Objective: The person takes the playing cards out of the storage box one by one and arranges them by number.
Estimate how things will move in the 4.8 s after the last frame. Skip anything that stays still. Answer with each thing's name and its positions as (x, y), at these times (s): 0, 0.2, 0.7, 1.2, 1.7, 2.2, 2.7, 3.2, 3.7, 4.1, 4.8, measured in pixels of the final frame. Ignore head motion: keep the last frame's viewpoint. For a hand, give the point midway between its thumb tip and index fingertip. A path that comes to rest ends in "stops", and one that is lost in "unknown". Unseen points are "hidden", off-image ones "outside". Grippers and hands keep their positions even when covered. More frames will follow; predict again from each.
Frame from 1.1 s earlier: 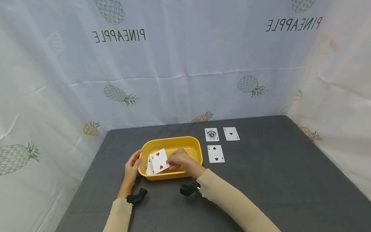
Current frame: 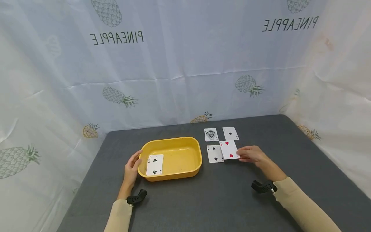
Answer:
two of hearts playing card: (230, 150) (234, 151) (238, 152) stops
right hand: (238, 155) (243, 156) (248, 157) (247, 158) (220, 157) (183, 160) (162, 168) (160, 167) (154, 167) (160, 166) (164, 168)

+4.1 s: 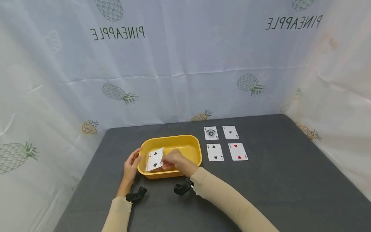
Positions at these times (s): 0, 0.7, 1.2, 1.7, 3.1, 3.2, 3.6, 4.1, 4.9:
two of clubs playing card: (155, 159) (159, 163) (167, 153) (196, 148) (258, 149) (263, 149) stops
right hand: (160, 164) (164, 167) (175, 157) (206, 152) unknown

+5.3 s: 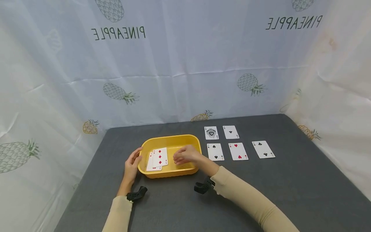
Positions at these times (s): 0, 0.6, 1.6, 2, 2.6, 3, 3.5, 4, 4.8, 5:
three of diamonds playing card: (160, 157) (158, 157) (157, 157) (160, 156) (192, 156) (217, 170) (225, 180) (226, 179) (224, 181) (224, 181)
right hand: (173, 159) (165, 157) (161, 158) (164, 156) (197, 158) (222, 173) (230, 182) (228, 183) (220, 179) (206, 173)

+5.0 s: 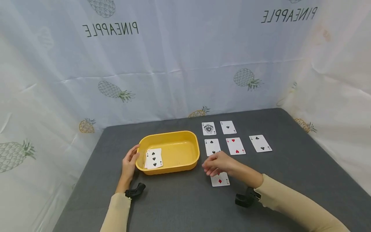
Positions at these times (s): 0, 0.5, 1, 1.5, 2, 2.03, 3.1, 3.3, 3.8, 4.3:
three of spades playing card: (154, 159) (154, 159) (152, 158) (151, 158) (155, 157) (155, 156) (169, 150) (182, 149) (215, 155) (237, 166)
right hand: (203, 169) (168, 154) (157, 160) (153, 160) (160, 159) (160, 159) (177, 153) (189, 150) (222, 157) (246, 170)

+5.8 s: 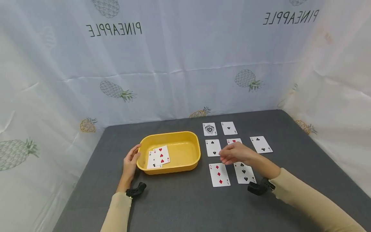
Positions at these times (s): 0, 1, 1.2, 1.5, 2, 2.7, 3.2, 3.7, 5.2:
three of hearts playing card: (162, 155) (161, 155) (160, 155) (161, 155) (165, 153) (157, 154) (153, 155) (153, 153) (229, 159)
right hand: (220, 157) (165, 157) (165, 158) (169, 157) (168, 152) (164, 150) (160, 150) (157, 153) (233, 158)

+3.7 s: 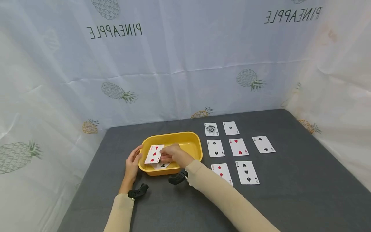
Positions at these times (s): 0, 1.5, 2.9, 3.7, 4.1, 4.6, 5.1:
three of hearts playing card: (154, 154) (230, 160) (277, 173) stops
right hand: (159, 154) (235, 158) (285, 174) (239, 162) (207, 159) (184, 154) (171, 156)

